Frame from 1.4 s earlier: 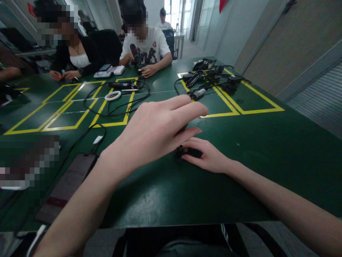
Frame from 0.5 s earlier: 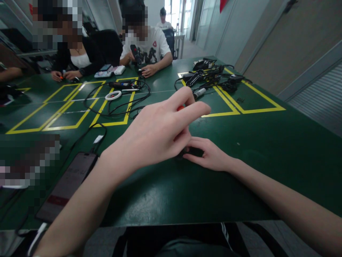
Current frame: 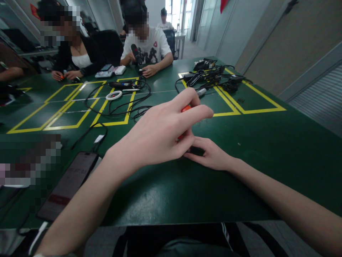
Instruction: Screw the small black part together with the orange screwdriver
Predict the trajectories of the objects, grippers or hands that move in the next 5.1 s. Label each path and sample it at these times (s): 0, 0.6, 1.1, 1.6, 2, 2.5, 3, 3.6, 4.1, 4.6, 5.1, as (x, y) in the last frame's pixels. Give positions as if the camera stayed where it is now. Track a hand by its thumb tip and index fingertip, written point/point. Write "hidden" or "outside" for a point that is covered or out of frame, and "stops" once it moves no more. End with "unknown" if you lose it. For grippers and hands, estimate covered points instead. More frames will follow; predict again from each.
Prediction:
orange and black screwdriver: (183, 133) (181, 127) (184, 129) (183, 128) (183, 127) (187, 125) (185, 128) (185, 130) (185, 131) (187, 130) (191, 130)
left hand: (187, 125)/(207, 124) (184, 122)/(202, 118) (188, 122)/(211, 118) (188, 122)/(216, 112) (187, 124)/(220, 111) (190, 124)/(215, 111) (192, 125)/(218, 112) (194, 124)/(213, 122) (192, 125)/(218, 115) (197, 126)/(224, 114) (199, 128)/(229, 105)

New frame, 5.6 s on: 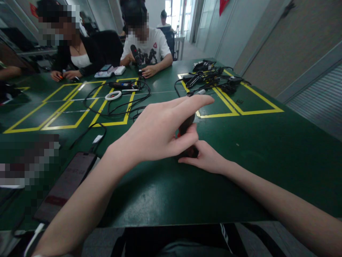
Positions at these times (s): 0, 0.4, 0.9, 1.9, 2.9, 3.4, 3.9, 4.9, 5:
orange and black screwdriver: (184, 131) (186, 131) (186, 132) (189, 132) (184, 129) (187, 128) (186, 127) (188, 125) (189, 126)
left hand: (189, 125)/(218, 108) (196, 130)/(212, 105) (194, 130)/(211, 110) (194, 128)/(227, 111) (190, 126)/(217, 97) (189, 127)/(224, 92) (188, 128)/(214, 101) (191, 127)/(216, 101) (194, 128)/(219, 100)
right hand: (177, 161)/(184, 152) (178, 157)/(183, 153) (179, 157)/(176, 151) (180, 158)/(176, 149) (179, 158)/(178, 148) (179, 159)/(181, 149) stops

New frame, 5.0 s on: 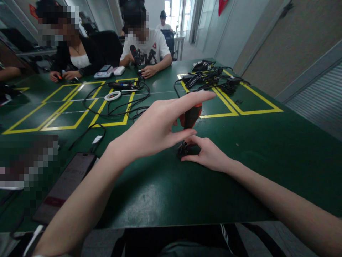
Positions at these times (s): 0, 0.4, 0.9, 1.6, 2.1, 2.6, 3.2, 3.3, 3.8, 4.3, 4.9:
left hand: (194, 128)/(219, 100) (194, 133)/(224, 98) (191, 128)/(217, 90) (191, 128)/(225, 86) (191, 126)/(226, 85) (192, 127)/(224, 91) (192, 124)/(222, 94) (190, 123)/(223, 89) (189, 121)/(218, 87) (190, 127)/(218, 87) (182, 127)/(215, 93)
right hand: (180, 160)/(182, 148) (181, 154)/(179, 144) (180, 152)/(183, 149) (182, 153)/(180, 142) (182, 154)/(179, 145) (183, 154)/(179, 148) (181, 153)/(181, 147) stops

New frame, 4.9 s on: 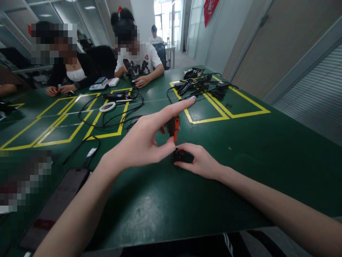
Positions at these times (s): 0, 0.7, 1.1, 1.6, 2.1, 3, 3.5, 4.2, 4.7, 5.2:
left hand: (172, 137)/(198, 105) (177, 140)/(197, 105) (176, 142)/(198, 99) (175, 142)/(199, 103) (177, 144)/(205, 101) (175, 145)/(198, 103) (174, 144)/(195, 108) (171, 147)/(198, 109) (170, 148)/(194, 111) (170, 147)/(191, 114)
right hand: (175, 163)/(173, 154) (176, 163)/(173, 154) (176, 163)/(173, 154) (176, 163)/(173, 154) (176, 163)/(173, 154) (176, 163)/(173, 154) (175, 163)/(174, 154) (175, 168)/(171, 160) stops

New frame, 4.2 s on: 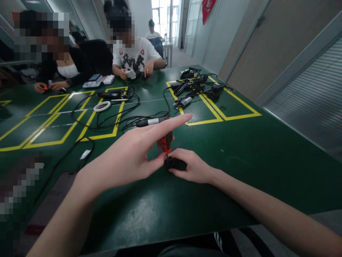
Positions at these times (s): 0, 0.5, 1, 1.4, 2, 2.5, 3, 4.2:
orange and black screwdriver: (167, 146) (167, 146) (166, 146) (166, 145) (166, 146) (170, 152) (168, 146) (166, 133)
left hand: (165, 152)/(192, 117) (165, 154)/(188, 118) (164, 152)/(185, 120) (164, 153)/(184, 120) (169, 153)/(189, 123) (173, 153)/(196, 128) (172, 149)/(190, 121) (173, 140)/(183, 96)

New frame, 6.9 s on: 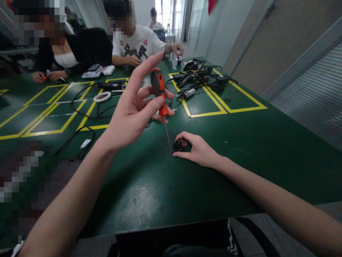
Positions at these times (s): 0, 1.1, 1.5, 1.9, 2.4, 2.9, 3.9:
orange and black screwdriver: (162, 106) (178, 121) (177, 125) (174, 126) (174, 135) (182, 129) (170, 119)
left hand: (166, 100)/(165, 53) (181, 123)/(193, 97) (186, 130)/(192, 105) (182, 125)/(187, 117) (182, 130)/(206, 113) (187, 127)/(217, 109) (189, 119)/(183, 114)

